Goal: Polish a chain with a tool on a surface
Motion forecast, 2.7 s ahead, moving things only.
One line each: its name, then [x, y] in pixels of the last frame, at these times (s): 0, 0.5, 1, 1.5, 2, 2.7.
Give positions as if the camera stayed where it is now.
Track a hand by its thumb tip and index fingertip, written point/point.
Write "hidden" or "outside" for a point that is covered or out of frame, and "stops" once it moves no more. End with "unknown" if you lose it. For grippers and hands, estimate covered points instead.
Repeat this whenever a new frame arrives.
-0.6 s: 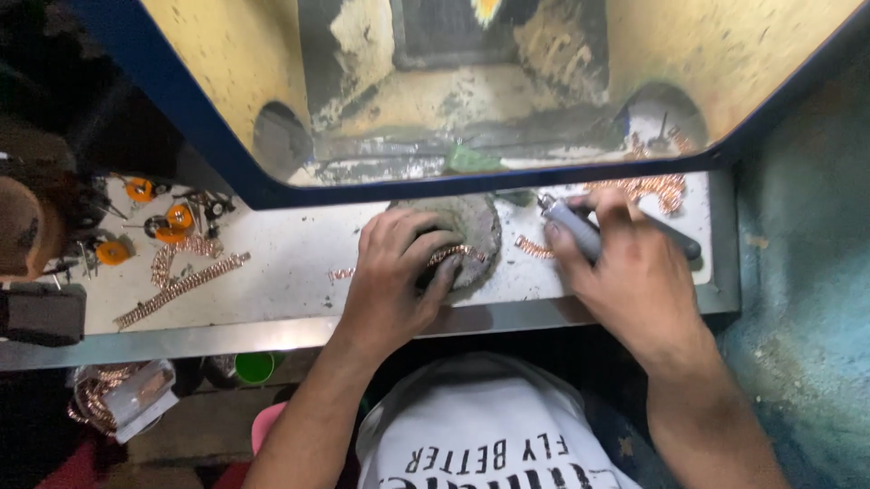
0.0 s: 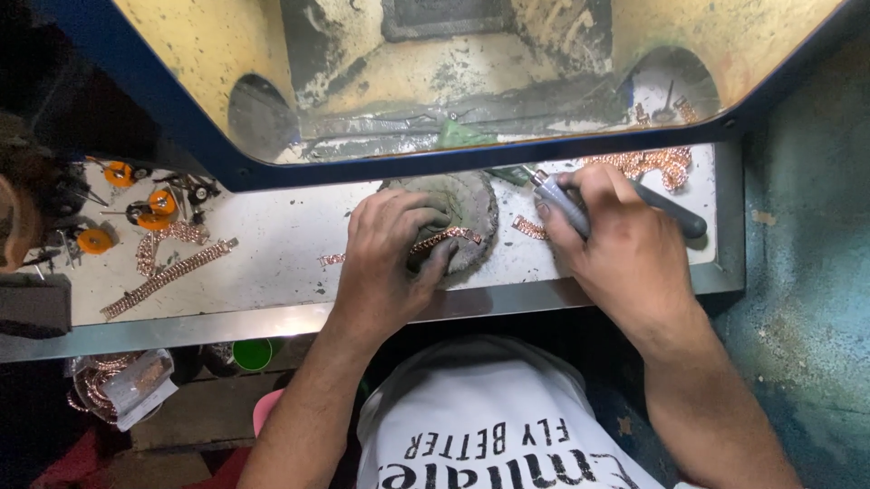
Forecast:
gray handheld rotary polishing tool: [564, 205] [543, 266] [531, 266] [532, 265] [532, 263] [585, 255]
left hand: [451, 244]/[442, 224] [452, 244]/[457, 227] [455, 249]/[455, 226] [452, 242]/[455, 227] [454, 246]/[455, 225] [456, 252]/[461, 235]
right hand: [547, 211]/[573, 188] [515, 278]/[543, 247] [511, 274]/[535, 250] [512, 275]/[533, 250] [513, 274]/[535, 251] [559, 260]/[587, 231]

